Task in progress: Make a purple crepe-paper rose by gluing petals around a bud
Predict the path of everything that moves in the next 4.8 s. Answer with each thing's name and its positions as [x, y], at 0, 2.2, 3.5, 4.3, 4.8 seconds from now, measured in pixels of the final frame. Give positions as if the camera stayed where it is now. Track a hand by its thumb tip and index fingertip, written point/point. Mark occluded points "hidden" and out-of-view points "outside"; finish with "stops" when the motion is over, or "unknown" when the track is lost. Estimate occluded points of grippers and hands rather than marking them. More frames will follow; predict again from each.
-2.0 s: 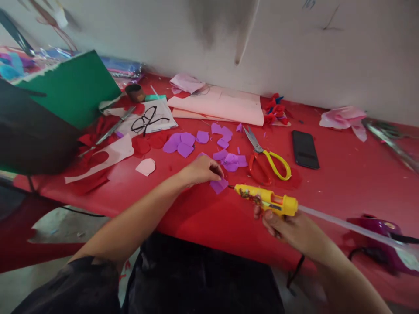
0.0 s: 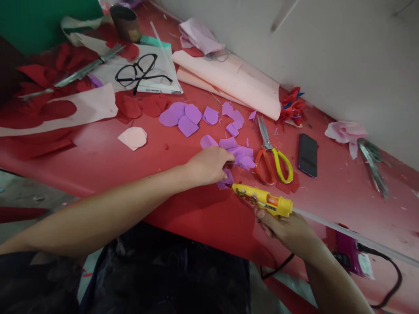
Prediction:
yellow hot glue gun: [270, 203] [332, 207] [322, 202] stops
purple crepe-paper rose: [243, 156] [241, 156] [298, 102] [284, 142] [276, 136]
purple crepe-paper petal: [226, 180] [227, 180] [307, 146] [313, 143] [304, 147]
left hand: [223, 173]/[228, 171] [227, 174]/[230, 170] [294, 119]/[279, 136] [293, 154]/[276, 162] [285, 153]/[256, 157]
right hand: [254, 209]/[269, 230] [312, 206]/[318, 208] [320, 145]/[311, 142] [329, 146]/[322, 145] [320, 147]/[311, 147]

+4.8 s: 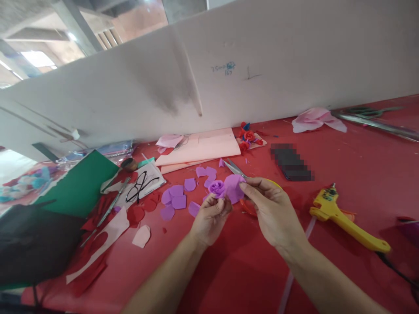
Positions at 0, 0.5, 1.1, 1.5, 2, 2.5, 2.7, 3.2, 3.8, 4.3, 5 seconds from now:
purple crepe-paper rose: [217, 188] [215, 190] [223, 187] [229, 200] [230, 191] [233, 197] [232, 200] [228, 204] [226, 202] [228, 206] [224, 201]
purple crepe-paper petal: [234, 188] [239, 181] [241, 180] [241, 180] [241, 181] [240, 181] [239, 181] [231, 186] [227, 190] [227, 190] [234, 186]
left hand: [225, 199]/[218, 208] [224, 196]/[219, 200] [222, 192]/[221, 194] [223, 199]/[221, 200] [222, 197]/[222, 197] [224, 198]/[224, 197] [224, 197]/[224, 198] [226, 200]/[224, 201] stops
right hand: [242, 184]/[243, 183] [247, 180]/[249, 179] [249, 179]/[252, 177] [249, 179]/[252, 177] [247, 181]/[251, 178] [247, 180]/[251, 178] [247, 179]/[249, 179] [240, 187]/[240, 184] [235, 194]/[234, 192] [236, 193]/[236, 189] [242, 185]/[244, 185]

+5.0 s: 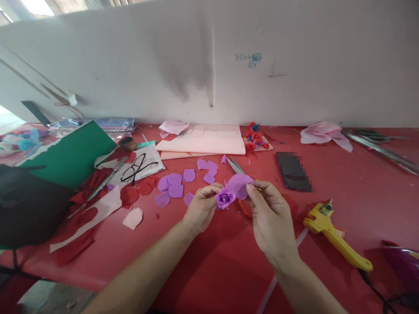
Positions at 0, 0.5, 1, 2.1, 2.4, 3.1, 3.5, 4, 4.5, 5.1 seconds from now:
purple crepe-paper rose: [225, 199] [229, 197] [233, 198] [234, 184] [232, 183] [233, 186] [234, 187] [234, 186] [231, 186] [235, 190]
left hand: [227, 196]/[223, 198] [228, 196]/[225, 196] [227, 196]/[224, 197] [226, 192]/[224, 192] [224, 191]/[222, 191] [224, 192]/[223, 191] [225, 195]/[224, 191] [224, 191]/[222, 189] [224, 192]/[221, 192] [223, 194]/[220, 195]
right hand: [249, 187]/[249, 186] [242, 193]/[239, 191] [244, 191]/[244, 188] [232, 192]/[231, 183] [230, 196]/[230, 185] [231, 197]/[228, 188] [233, 198]/[229, 187] [233, 198]/[231, 188] [229, 199]/[229, 187] [228, 199]/[232, 190]

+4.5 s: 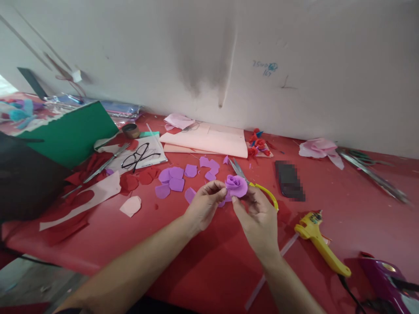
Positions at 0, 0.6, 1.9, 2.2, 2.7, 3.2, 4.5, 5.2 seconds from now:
purple crepe-paper rose: [236, 186] [239, 190] [227, 180] [234, 183] [244, 188] [243, 185] [236, 186] [230, 181]
left hand: [229, 190]/[225, 190] [227, 192]/[223, 192] [213, 184]/[214, 185] [220, 188]/[220, 188] [226, 194]/[229, 197] [227, 193]/[229, 194] stops
right hand: [233, 197]/[234, 186] [232, 197]/[237, 189] [224, 205]/[221, 196] [229, 194]/[228, 190] [232, 196]/[235, 188] [234, 195]/[237, 187] [228, 200]/[227, 191] [232, 196]/[236, 190]

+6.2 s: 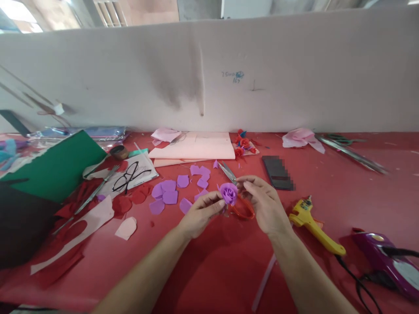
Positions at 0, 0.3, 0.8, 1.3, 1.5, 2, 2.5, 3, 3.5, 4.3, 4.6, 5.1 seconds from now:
purple crepe-paper rose: [228, 194] [234, 202] [215, 179] [209, 177] [204, 173] [153, 165] [138, 175] [133, 178] [156, 179] [211, 179] [203, 181] [204, 181]
purple crepe-paper petal: [168, 186] [168, 186] [168, 186] [168, 186] [168, 186] [168, 186] [168, 186] [168, 188] [183, 193] [219, 204] stops
left hand: [225, 203]/[228, 202] [230, 209]/[232, 209] [214, 189]/[214, 190] [212, 185]/[215, 188] [208, 184]/[212, 185] [160, 177]/[160, 175] [143, 183]/[142, 185] [150, 185]/[145, 189] [175, 196]/[174, 193] [223, 201]/[218, 203] [216, 200]/[212, 202] [215, 200]/[212, 197]
right hand: [243, 184]/[238, 182] [238, 188]/[236, 193] [243, 181]/[239, 184] [296, 207]/[293, 203] [259, 205]/[256, 204] [308, 228]/[309, 214] [178, 200]/[177, 200] [170, 190]/[171, 192] [182, 195]/[186, 198] [223, 206]/[226, 209] [225, 203]/[224, 206] [223, 207]/[225, 209]

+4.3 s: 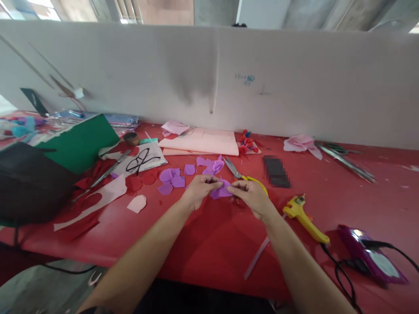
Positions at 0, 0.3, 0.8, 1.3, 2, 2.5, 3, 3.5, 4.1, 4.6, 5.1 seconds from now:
yellow hot glue gun: [297, 210] [297, 210] [297, 210] [297, 210] [297, 210] [297, 210] [297, 210] [297, 210] [297, 210] [297, 210] [287, 226]
purple crepe-paper rose: [218, 166] [210, 167] [211, 168] [217, 174] [217, 174] [218, 176] [189, 160] [203, 170] [224, 187] stops
purple crepe-paper petal: [223, 189] [219, 190] [220, 190] [223, 187] [221, 188] [222, 189] [223, 191] [221, 195] [225, 210] [219, 212] [218, 210]
left hand: [227, 185]/[222, 187] [221, 184]/[216, 187] [220, 184]/[216, 183] [223, 193]/[222, 192] [221, 194]/[221, 195] [221, 194]/[219, 197] [195, 175]/[194, 176] unknown
right hand: [227, 189]/[228, 193] [228, 188]/[226, 191] [226, 191]/[227, 194] [224, 191]/[226, 193] [225, 194]/[225, 195] [225, 196]/[225, 195] [230, 192]/[232, 192] [229, 194]/[234, 194] [236, 209]/[235, 209] [300, 226]/[300, 212] [274, 238]/[275, 240]

